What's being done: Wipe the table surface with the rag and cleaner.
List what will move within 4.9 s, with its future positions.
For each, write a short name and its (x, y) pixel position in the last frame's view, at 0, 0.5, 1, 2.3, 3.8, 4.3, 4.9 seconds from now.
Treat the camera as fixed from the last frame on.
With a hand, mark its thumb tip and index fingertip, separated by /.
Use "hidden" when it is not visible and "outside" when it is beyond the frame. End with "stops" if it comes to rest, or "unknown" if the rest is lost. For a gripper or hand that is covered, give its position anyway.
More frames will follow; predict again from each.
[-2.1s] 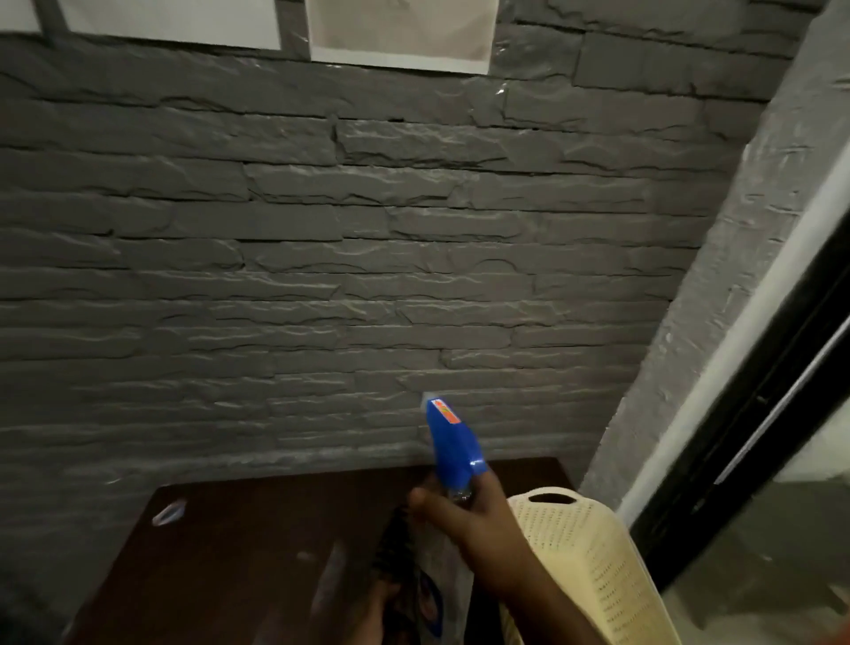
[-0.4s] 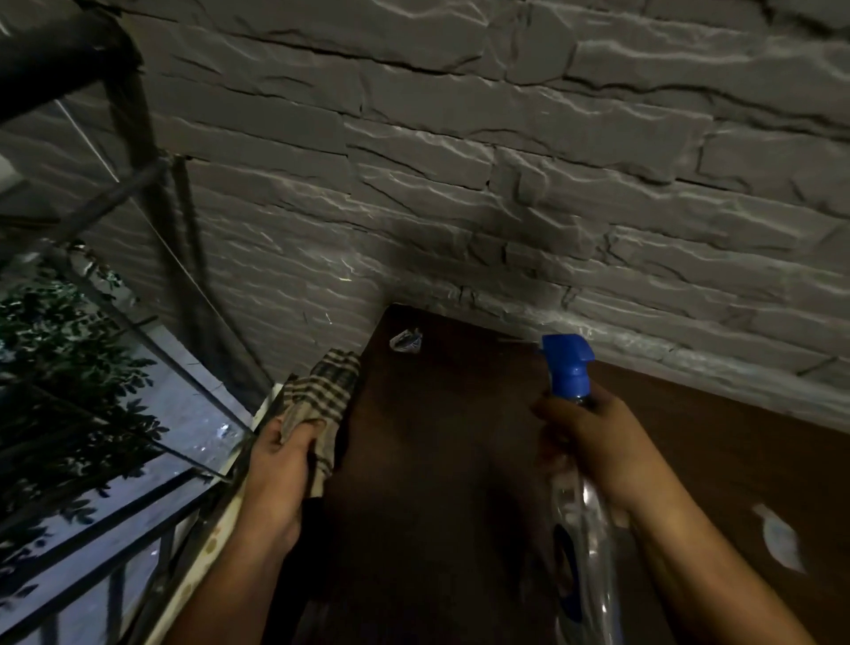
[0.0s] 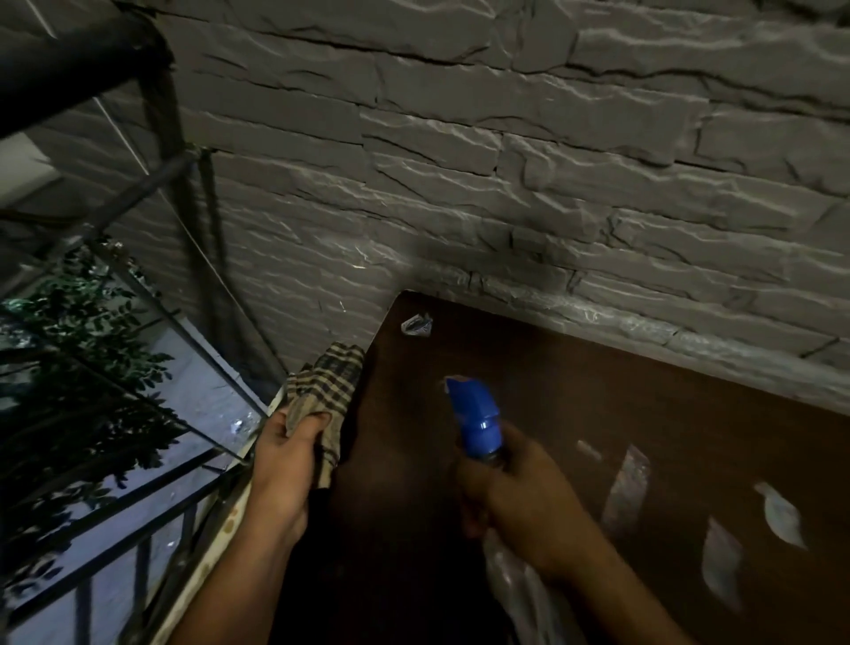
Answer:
clear spray bottle with blue nozzle: (502, 512) (561, 505) (550, 411) (582, 397) (580, 417) (516, 479) (539, 534)
checkered rag: (323, 399) (338, 388) (441, 333) (536, 331) (477, 348) (443, 383) (495, 415)
left hand: (321, 411)/(318, 399) (344, 384)/(330, 382) (432, 336)/(424, 320) (525, 341)/(520, 328) (472, 375)/(465, 356) (430, 396)/(426, 372) (485, 422)/(486, 397)
right hand: (444, 476)/(451, 453) (508, 449)/(518, 430) (503, 390)/(513, 383) (540, 381)/(547, 374) (543, 396)/(550, 382) (462, 469)/(477, 437) (480, 528)/(498, 476)

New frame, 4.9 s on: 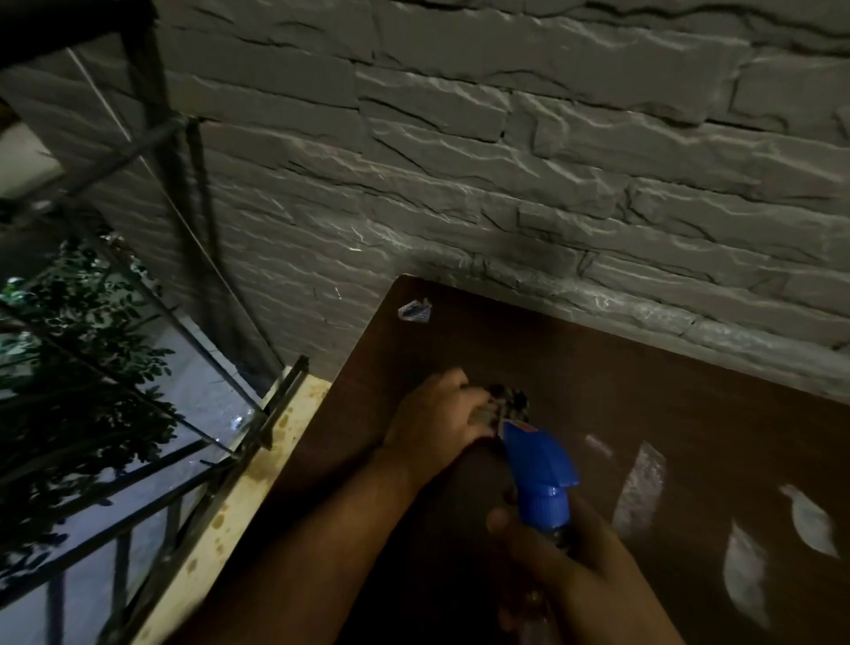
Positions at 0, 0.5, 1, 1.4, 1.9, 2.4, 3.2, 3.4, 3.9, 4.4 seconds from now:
clear spray bottle with blue nozzle: (547, 535) (635, 572) outside outside outside outside outside outside outside outside
checkered rag: (498, 406) (535, 404) (360, 418) (325, 400) (347, 417) (383, 451) (327, 510) (349, 582) (328, 534) (321, 508)
left hand: (487, 412)/(488, 386) (506, 406)/(497, 376) (353, 435)/(337, 417) (325, 415)/(304, 413) (350, 438)/(335, 424) (379, 474)/(365, 445) (322, 548)/(309, 515) (317, 604)/(329, 555) (297, 544)/(290, 513) (308, 543)/(289, 506)
right hand: (479, 527)/(501, 467) (572, 557)/(574, 525) outside/(510, 610) outside outside outside outside outside outside outside

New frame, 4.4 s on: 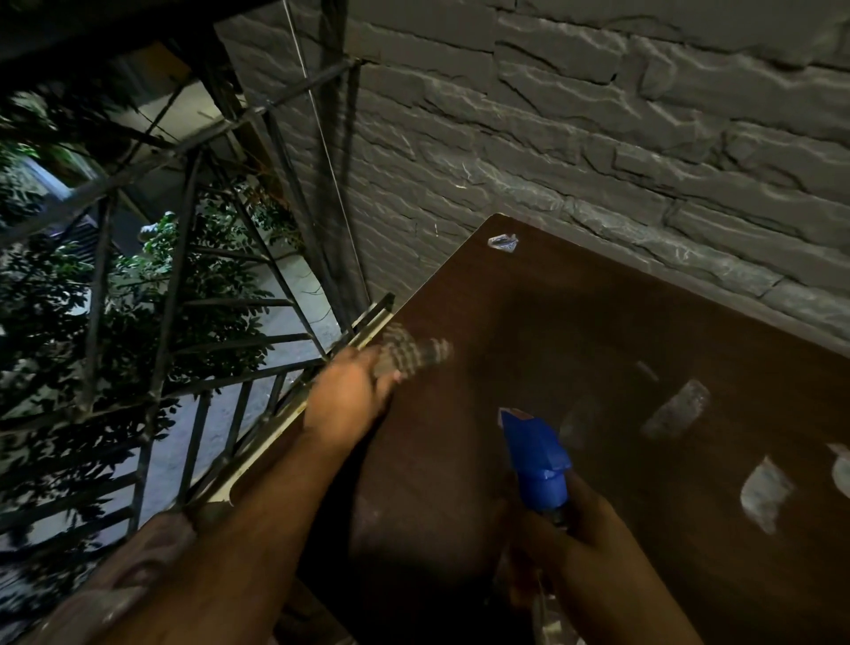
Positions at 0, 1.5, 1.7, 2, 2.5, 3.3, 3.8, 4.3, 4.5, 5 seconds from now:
clear spray bottle with blue nozzle: (547, 519) hidden (489, 564) (390, 634) outside outside outside outside outside outside
checkered rag: (406, 354) hidden (399, 418) (351, 405) (343, 401) (392, 507) (361, 494) (372, 534) (296, 439) (388, 430)

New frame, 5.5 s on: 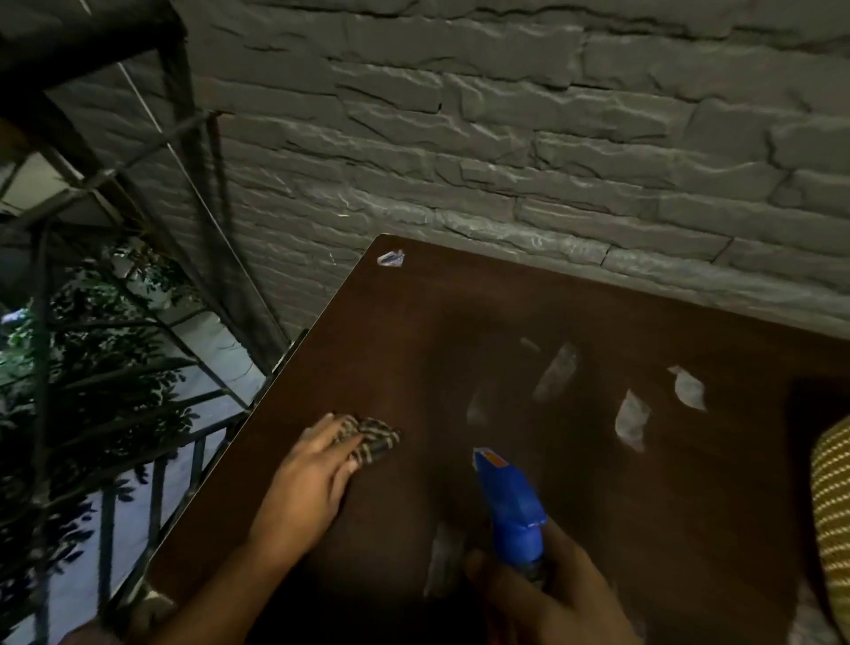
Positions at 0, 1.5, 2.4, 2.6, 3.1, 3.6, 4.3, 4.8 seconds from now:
clear spray bottle with blue nozzle: (523, 567) (555, 282) (606, 319) (598, 321) (635, 333) (653, 334) (643, 382) (602, 404)
checkered rag: (367, 439) (486, 271) (496, 261) (562, 293) (594, 298) (589, 293) (553, 309) (460, 280)
left hand: (360, 467)/(372, 439) (471, 276)/(478, 264) (496, 269)/(493, 259) (540, 286)/(545, 273) (580, 289)/(590, 277) (568, 285)/(576, 273) (540, 307)/(547, 293) (451, 289)/(450, 273)
right hand: (461, 552)/(482, 508) (527, 254)/(534, 260) (570, 306)/(571, 308) (564, 311)/(567, 308) (590, 319)/(604, 303) (620, 320)/(615, 317) (591, 366)/(622, 343) (546, 382)/(571, 364)

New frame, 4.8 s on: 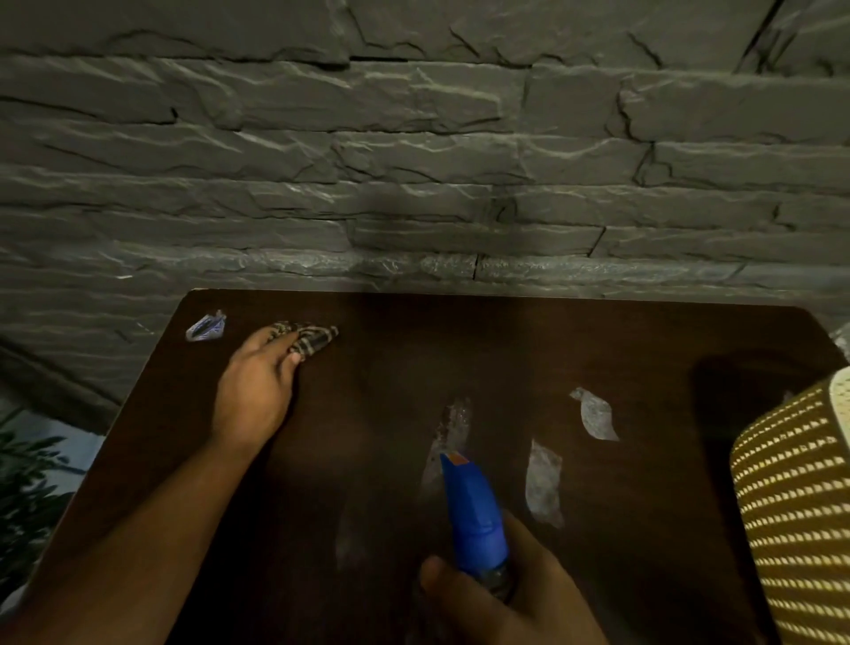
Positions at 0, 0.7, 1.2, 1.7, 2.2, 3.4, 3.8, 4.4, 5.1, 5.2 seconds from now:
clear spray bottle with blue nozzle: (487, 575) (531, 603) outside (469, 624) (497, 607) (513, 602) outside outside outside outside
checkered rag: (303, 340) (300, 370) (298, 375) (293, 373) (360, 378) (457, 417) (425, 441) (375, 479) (300, 501) (292, 501)
left hand: (291, 357)/(288, 334) (288, 390)/(288, 365) (283, 391)/(284, 365) (280, 395)/(276, 368) (369, 404)/(368, 377) (421, 404)/(438, 375) unknown
right hand: (400, 562)/(437, 499) (449, 588)/(483, 559) outside/(335, 577) (379, 623)/(417, 560) (408, 597)/(450, 541) (434, 579)/(493, 516) unknown

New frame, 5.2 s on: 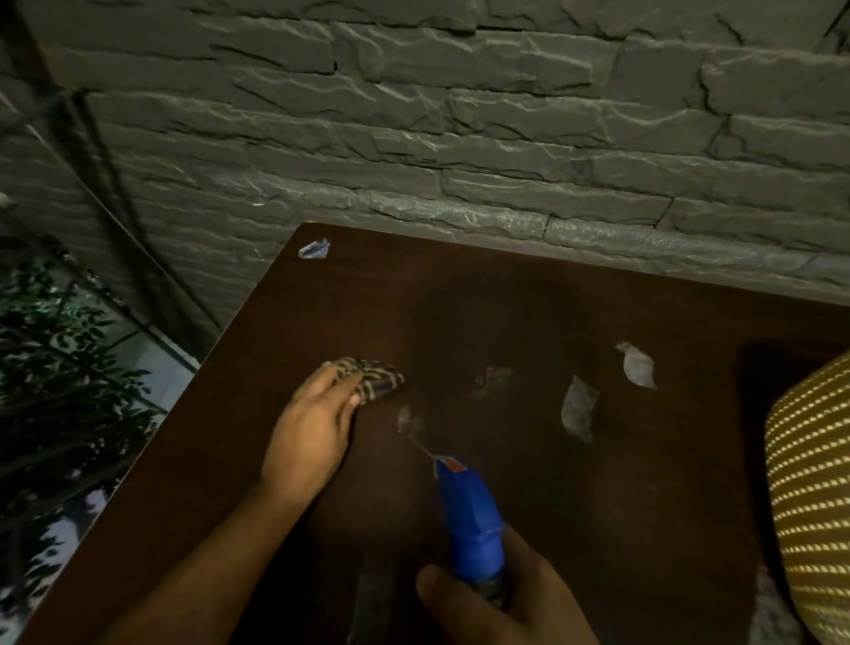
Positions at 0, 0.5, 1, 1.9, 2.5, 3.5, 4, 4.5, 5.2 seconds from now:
clear spray bottle with blue nozzle: (482, 582) (542, 532) (545, 523) (551, 503) (514, 537) outside outside outside outside
checkered rag: (369, 378) (374, 327) (428, 380) (517, 347) (467, 352) (279, 419) (275, 450) (281, 464) (319, 433)
left hand: (343, 394)/(345, 368) (361, 340)/(361, 320) (414, 377)/(418, 363) (500, 349)/(514, 330) (447, 356)/(455, 335) (262, 448)/(261, 417) (256, 478)/(256, 446) (269, 489)/(269, 451) (311, 470)/(315, 440)
right hand: (400, 577)/(435, 504) (477, 502)/(507, 477) (470, 494)/(509, 463) (478, 480)/(513, 446) (439, 516)/(468, 462) outside outside outside outside

